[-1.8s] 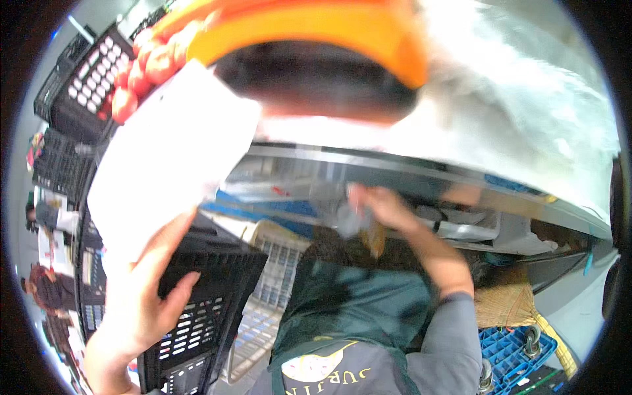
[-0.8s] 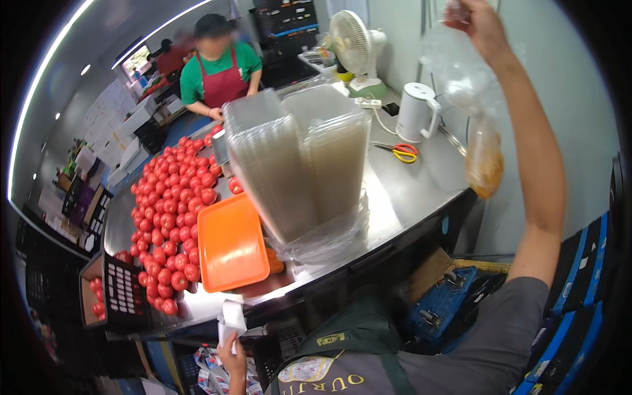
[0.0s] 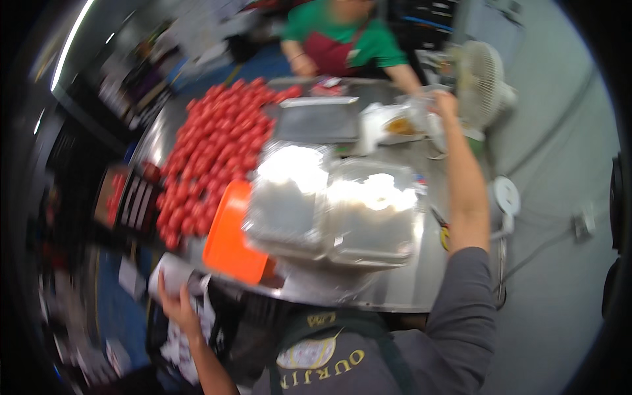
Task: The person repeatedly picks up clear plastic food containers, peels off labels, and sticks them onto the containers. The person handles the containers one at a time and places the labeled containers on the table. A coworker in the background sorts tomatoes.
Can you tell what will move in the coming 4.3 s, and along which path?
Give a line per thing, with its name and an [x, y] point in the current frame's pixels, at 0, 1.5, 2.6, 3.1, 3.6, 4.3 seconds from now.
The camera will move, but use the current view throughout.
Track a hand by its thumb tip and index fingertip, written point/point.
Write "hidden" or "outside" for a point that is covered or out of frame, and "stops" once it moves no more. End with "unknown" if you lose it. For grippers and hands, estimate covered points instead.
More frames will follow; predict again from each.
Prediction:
long strip of labels on white backing: [176, 276] [143, 226] [101, 258] [103, 291] [85, 255] [209, 300]
clear plastic bag with yellow food: [413, 117] [380, 87] stops
left hand: [183, 286]/[163, 270] [167, 270]/[167, 263] [115, 269]/[81, 268] [96, 288]/[100, 281] [40, 308]/[43, 312] [178, 280]/[193, 245]
right hand: [431, 90]/[430, 92] [130, 154]/[131, 150] [90, 232]/[85, 230] unknown

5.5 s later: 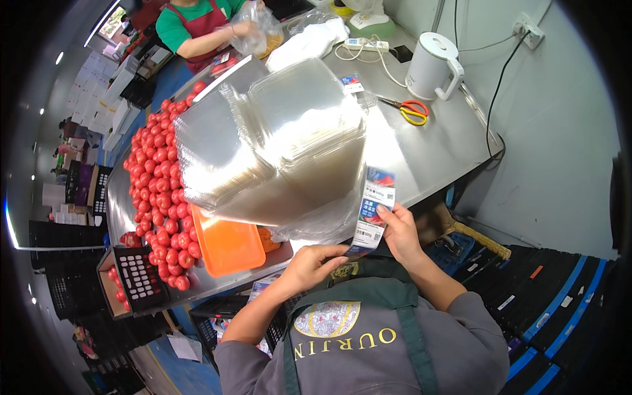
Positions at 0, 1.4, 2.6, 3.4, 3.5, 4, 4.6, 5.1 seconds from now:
long strip of labels on white backing: [369, 219] [247, 215] [198, 231] [216, 238] [212, 243] [217, 242] [216, 202] [215, 222]
clear plastic clamshell container: [269, 123] [269, 123] [269, 123] [269, 123] [269, 123] [256, 122] [388, 63] [397, 132]
blue, red and white sticker label: hidden [266, 240] [309, 89] [307, 96] [300, 100] [274, 94] [407, 62] [412, 130]
left hand: [342, 258]/[341, 242] [238, 237]/[231, 191] [240, 262]/[227, 258] [249, 252]/[211, 219] [240, 251]/[206, 226] [226, 243]/[206, 227] [240, 222]/[218, 194] [239, 238]/[208, 192]
right hand: [386, 203]/[370, 199] [288, 214]/[276, 210] [306, 78]/[305, 62] [336, 166]/[316, 134] [331, 167]/[300, 128] [248, 164]/[234, 152] [367, 78]/[365, 69] [284, 241]/[261, 223]

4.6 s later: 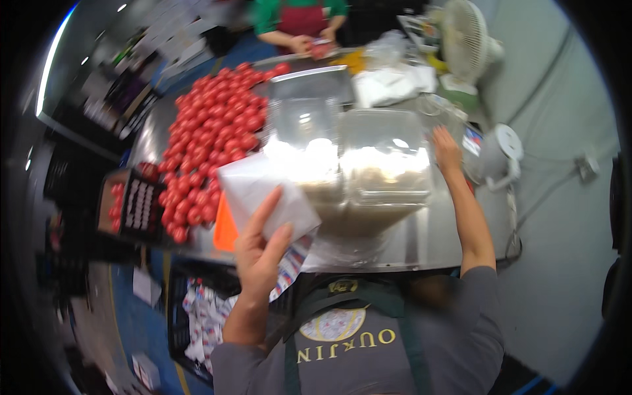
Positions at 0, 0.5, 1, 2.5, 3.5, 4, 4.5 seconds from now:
long strip of labels on white backing: [272, 199] [265, 218] [259, 230] [256, 234] [255, 240] [236, 246] [244, 255]
clear plastic clamshell container: [456, 133] [438, 200] [438, 200] [438, 200] [438, 200] [438, 200] [438, 195]
clear plastic clamshell container: [346, 148] [346, 148] [346, 148] [341, 147] [344, 156] [467, 144] [434, 216]
blue, red and white sticker label: [473, 141] [451, 204] stops
blue, red and white sticker label: hidden hidden [301, 262] [382, 137] [392, 137] [423, 207] [434, 237]
left hand: [286, 227]/[276, 192] [286, 245]/[271, 189] [254, 242]/[240, 191] [252, 235]/[224, 192] [248, 245]/[216, 199] [221, 245]/[193, 213] [233, 263]/[202, 230]
right hand: [433, 139]/[435, 130] [317, 260]/[309, 239] [308, 272]/[299, 271] [307, 195]/[305, 168] [309, 179]/[310, 168] [469, 155]/[475, 152] [448, 172]/[466, 164]

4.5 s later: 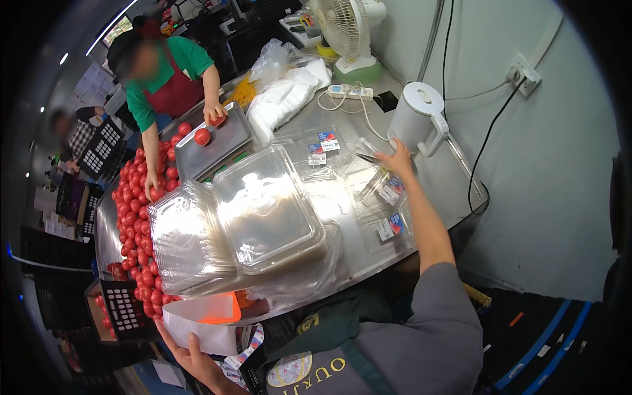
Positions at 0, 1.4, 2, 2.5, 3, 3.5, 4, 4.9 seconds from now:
long strip of labels on white backing: [202, 328] [229, 331] [231, 325] [236, 324] [231, 322] [209, 325] [187, 323] [196, 321]
clear plastic clamshell container: [375, 186] [367, 165] [381, 204] [382, 204] [375, 188] [357, 216] stops
clear plastic clamshell container: [367, 235] [367, 235] [367, 235] [367, 235] [376, 190] hidden hidden hidden
red and yellow scissors: [375, 163] [375, 163] [375, 163] [403, 168] [436, 169] stops
blue, red and white sticker label: [391, 190] hidden [400, 205] [405, 204] [398, 182] [392, 186] [383, 190] [383, 190]
left hand: [195, 338]/[161, 319] [217, 335]/[196, 323] [221, 333]/[213, 323] [224, 336]/[217, 326] [237, 335]/[226, 323] [210, 328]/[191, 305] [190, 332]/[180, 310] [186, 315]/[189, 291]
right hand: [377, 158]/[392, 141] [365, 148]/[361, 147] [372, 193]/[369, 166] [414, 175]/[408, 162] [370, 211]/[364, 185] [345, 248]/[340, 226] [218, 326]/[204, 316] [225, 322]/[219, 317]

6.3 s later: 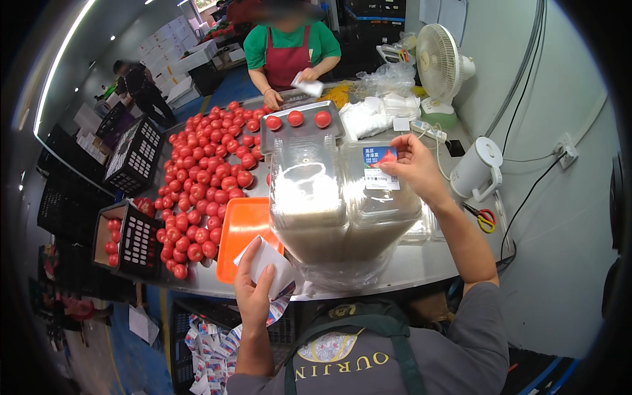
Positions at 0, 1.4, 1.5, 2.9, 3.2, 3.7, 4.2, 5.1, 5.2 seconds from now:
long strip of labels on white backing: [267, 267] [265, 269] [267, 271] [254, 265] [259, 268] [275, 273] [281, 264] [266, 264] [262, 265]
clear plastic clamshell container: [344, 180] [344, 178] [365, 106] [431, 223] stops
blue, red and white sticker label: [380, 168] [383, 163] [396, 173] [444, 215] stops
blue, red and white sticker label: hidden hidden hidden [261, 294] [253, 292] [276, 324] [387, 157] [378, 173] [379, 173]
left hand: [271, 268]/[257, 241] [265, 266]/[255, 241] [261, 267]/[254, 248] [257, 266]/[246, 237] [257, 273]/[258, 251] [259, 258]/[253, 235] [275, 266]/[260, 236] [262, 269]/[244, 243] [258, 271]/[241, 245]
right hand: [382, 165]/[390, 147] [339, 188]/[329, 185] [405, 129]/[397, 123] [287, 282]/[279, 266] [282, 279]/[278, 274] [320, 324]/[314, 327] [401, 144]/[398, 139] [384, 172]/[381, 156] [386, 177]/[379, 165]

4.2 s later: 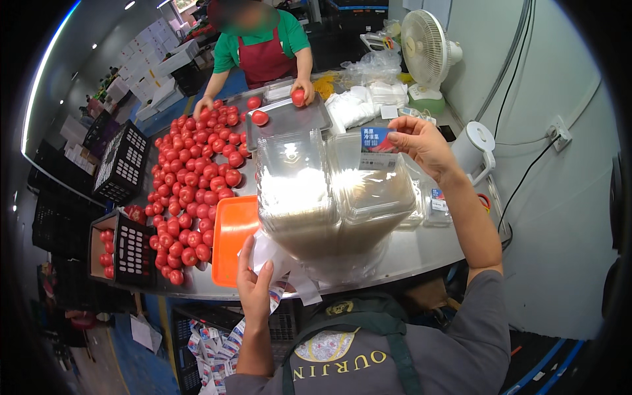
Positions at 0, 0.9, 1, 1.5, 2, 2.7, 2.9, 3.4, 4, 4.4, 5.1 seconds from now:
long strip of labels on white backing: [276, 265] [261, 265] [257, 267] [254, 273] [263, 275] [272, 273] [262, 263] [241, 267] [247, 266] [247, 260] [255, 267]
clear plastic clamshell container: [334, 173] [334, 173] [334, 173] [334, 173] [393, 82] [421, 201] [426, 212] [421, 214] stops
blue, red and white sticker label: [378, 147] [370, 164] [371, 164] [367, 165] [415, 185] [439, 196] [438, 201] [429, 208] [429, 208] [429, 208] hidden
blue, red and white sticker label: hidden hidden hidden hidden hidden hidden hidden hidden [259, 280] [323, 312] [377, 162]
left hand: [270, 267]/[253, 237] [257, 271]/[237, 246] [253, 273]/[234, 248] [245, 279]/[230, 253] [252, 282]/[241, 258] [262, 283]/[247, 258] [268, 275]/[243, 243] [243, 275]/[229, 243] [242, 259]/[244, 237] [241, 252]/[228, 225] [251, 268]/[232, 240]
right hand: [392, 133]/[389, 128] [376, 163]/[372, 146] [378, 168]/[371, 155] [307, 220]/[301, 201] [436, 112]/[436, 102] [410, 218]/[409, 212] [412, 225]/[416, 224] [268, 283]/[261, 269] [276, 281]/[264, 277] [348, 288]/[354, 291] [381, 160]/[387, 136]

